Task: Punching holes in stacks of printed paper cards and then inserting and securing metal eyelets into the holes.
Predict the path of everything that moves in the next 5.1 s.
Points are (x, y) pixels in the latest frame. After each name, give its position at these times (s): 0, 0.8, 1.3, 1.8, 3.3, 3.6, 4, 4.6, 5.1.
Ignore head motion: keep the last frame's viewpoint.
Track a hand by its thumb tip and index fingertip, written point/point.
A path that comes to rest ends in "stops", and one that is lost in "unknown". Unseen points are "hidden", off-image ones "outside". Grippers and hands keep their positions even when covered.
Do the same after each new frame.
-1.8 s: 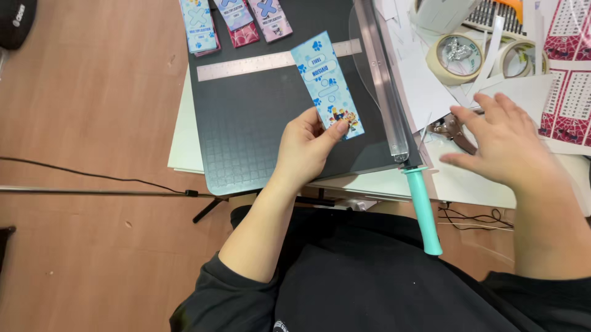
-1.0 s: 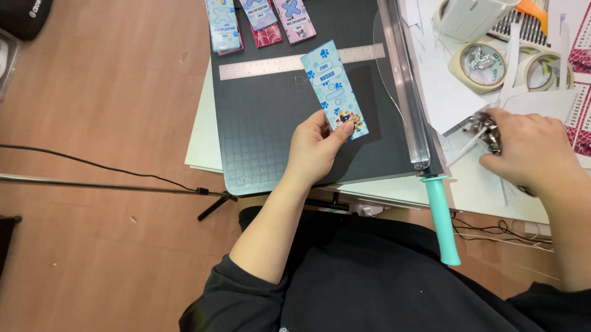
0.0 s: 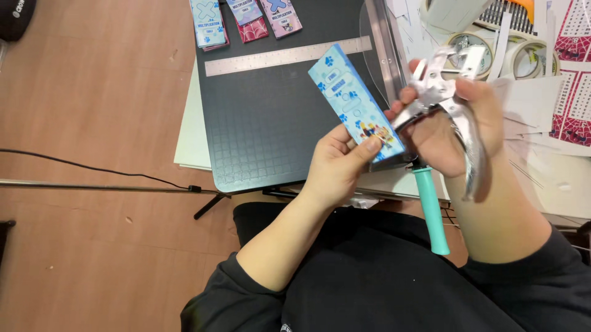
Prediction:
stack of blue printed cards: (356, 104) (346, 110) (347, 106) (310, 84) stops
metal eyelet punch pliers: (441, 100) (394, 101) (403, 121) (415, 118) (356, 150) stops
left hand: (376, 142)/(382, 121) (364, 150)/(364, 132) (367, 143)/(366, 126) (340, 124)/(335, 109) (322, 112)/(314, 119) (321, 113)/(315, 120) (321, 113)/(314, 121) (324, 113)/(320, 117) (323, 112)/(315, 121)
right hand: (457, 83)/(411, 69) (440, 140)/(354, 124) (439, 139)/(355, 121) (428, 157)/(374, 121) (381, 193)/(335, 150) (378, 192)/(334, 152) (376, 191)/(331, 153) (393, 185)/(330, 153) (375, 180)/(333, 154)

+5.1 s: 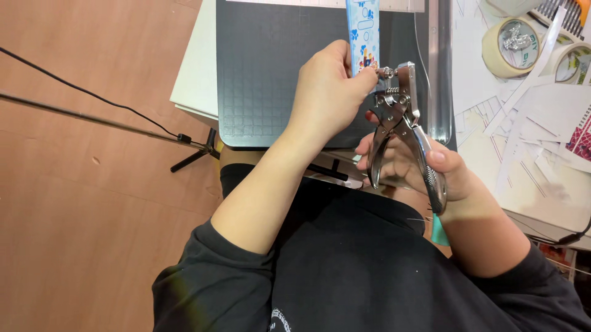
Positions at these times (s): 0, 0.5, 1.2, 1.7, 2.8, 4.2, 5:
stack of blue printed cards: (364, 35) (360, 38) (350, 36) (364, 40) (359, 41) (384, 40) (384, 44)
metal eyelet punch pliers: (401, 120) (405, 117) (404, 117) (406, 121) (398, 141) (420, 139) (421, 132)
left hand: (370, 68)/(357, 78) (369, 68)/(357, 76) (363, 65)/(364, 65) (374, 75)/(362, 76) (380, 101)/(380, 83) (387, 100)/(368, 109) (392, 97)/(368, 106)
right hand: (428, 156)/(369, 120) (451, 146)/(368, 122) (442, 147)/(372, 116) (461, 139)/(367, 128) (388, 196)/(399, 121) (459, 202)/(372, 165) (462, 179)/(379, 157)

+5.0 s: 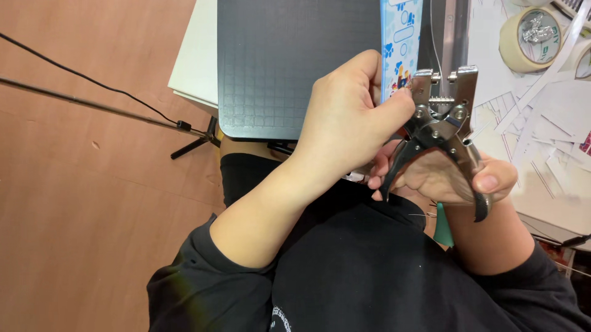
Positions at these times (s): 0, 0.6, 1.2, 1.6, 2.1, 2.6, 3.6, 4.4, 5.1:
stack of blue printed cards: (401, 37) (397, 44) (395, 46) (398, 47) (394, 48) (392, 48) (405, 35) (378, 21) (451, 16)
metal eyelet punch pliers: (436, 134) (431, 141) (447, 133) (451, 132) (435, 139) (430, 140) (425, 141) (401, 125) (435, 123)
left hand: (405, 95)/(380, 104) (407, 92)/(382, 105) (396, 101)/(375, 111) (396, 102)/(379, 110) (397, 100)/(378, 112) (397, 99)/(378, 109) (437, 195)/(427, 141) (432, 158)/(416, 117) (490, 205)/(416, 98)
right hand: (477, 187)/(388, 159) (466, 185)/(382, 166) (404, 148)/(368, 138) (395, 148)/(361, 135) (444, 172)/(379, 139) (457, 188)/(389, 145) (431, 192)/(393, 127) (376, 211)/(385, 129) (368, 176)/(383, 100)

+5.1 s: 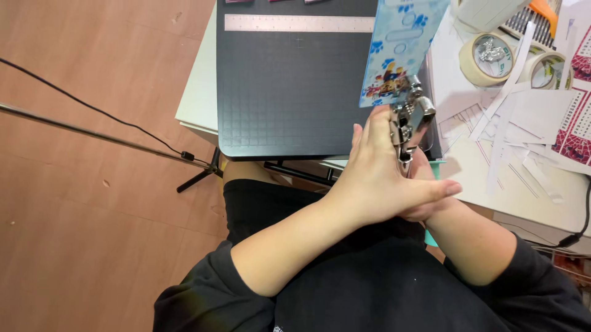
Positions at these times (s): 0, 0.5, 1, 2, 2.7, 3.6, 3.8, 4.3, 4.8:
stack of blue printed cards: (404, 44) (377, 43) (365, 34) (348, 37) (353, 40) (376, 33) (372, 34) (360, 34) (304, 113)
metal eyelet punch pliers: (406, 129) (393, 118) (392, 113) (379, 109) (376, 103) (402, 93) (400, 94) (394, 113) (388, 146)
left hand: (458, 191)/(389, 110) (407, 148)/(394, 121) (448, 166)/(416, 85) (426, 124)/(417, 107) (411, 110)/(413, 97) (381, 43)/(379, 33) (378, 57)/(381, 42) (369, 78)/(372, 62) (327, 109)/(369, 121)
right hand: (356, 181)/(363, 115) (365, 185)/(380, 114) (404, 126)/(415, 94) (415, 123)/(406, 102) (365, 136)/(400, 100) (395, 175)/(373, 129) (396, 175)/(371, 122) (377, 180)/(380, 112) (394, 133)/(429, 109)

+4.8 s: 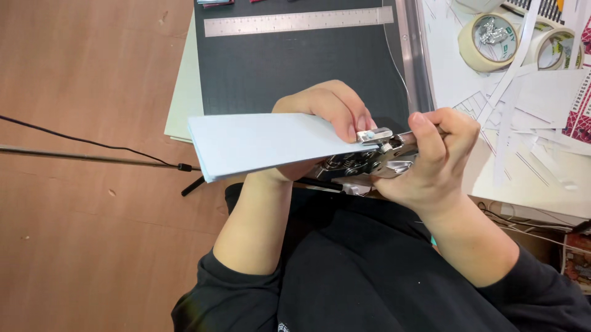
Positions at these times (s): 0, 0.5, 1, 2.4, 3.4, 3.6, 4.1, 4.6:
stack of blue printed cards: (277, 143) (300, 113) (300, 125) (291, 123) (285, 126) (290, 121) (308, 66) (302, 85)
metal eyelet punch pliers: (379, 155) (393, 127) (377, 135) (360, 135) (362, 131) (360, 123) (352, 102) (377, 119)
left hand: (299, 140)/(351, 142) (191, 90)/(164, 49) (334, 136)/(338, 137) (326, 130)/(323, 136) (342, 100)/(338, 99) (420, 101)/(419, 85) (457, 121)/(448, 113) (326, 91)/(343, 103)
right hand: (385, 139)/(418, 116) (447, 111)/(435, 100) (429, 119)/(406, 113) (406, 116)/(381, 115) (400, 111)/(383, 109) (405, 123)/(418, 112) (416, 105)/(435, 99) (394, 119)/(410, 90)

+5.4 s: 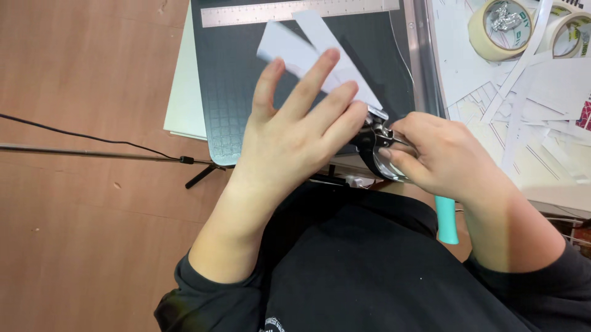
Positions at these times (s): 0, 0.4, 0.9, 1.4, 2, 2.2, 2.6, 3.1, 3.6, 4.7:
stack of blue printed cards: (319, 63) (366, 28) (323, 39) (306, 50) (307, 48) (314, 51) (374, 34) (383, 32) (397, 32) (397, 38)
metal eyelet punch pliers: (374, 136) (370, 103) (351, 129) (351, 135) (353, 144) (358, 140) (378, 105) (383, 105) (391, 108) (391, 128)
left hand: (345, 94)/(349, 115) (370, 129)/(304, 66) (329, 74)/(341, 37) (353, 100)/(326, 20) (354, 111)/(344, 20) (354, 107)/(343, 15) (377, 121)/(383, 95) (378, 117)/(388, 118) (384, 122)/(397, 111) (350, 134)/(394, 103)
right hand: (386, 150)/(395, 136) (383, 130)/(394, 131) (372, 154)/(377, 148) (372, 159)/(381, 156) (375, 169)/(370, 113) (381, 168)/(378, 111) (399, 140)/(410, 80) (399, 135)/(408, 74) (402, 141)/(411, 70) (417, 159)/(425, 91)

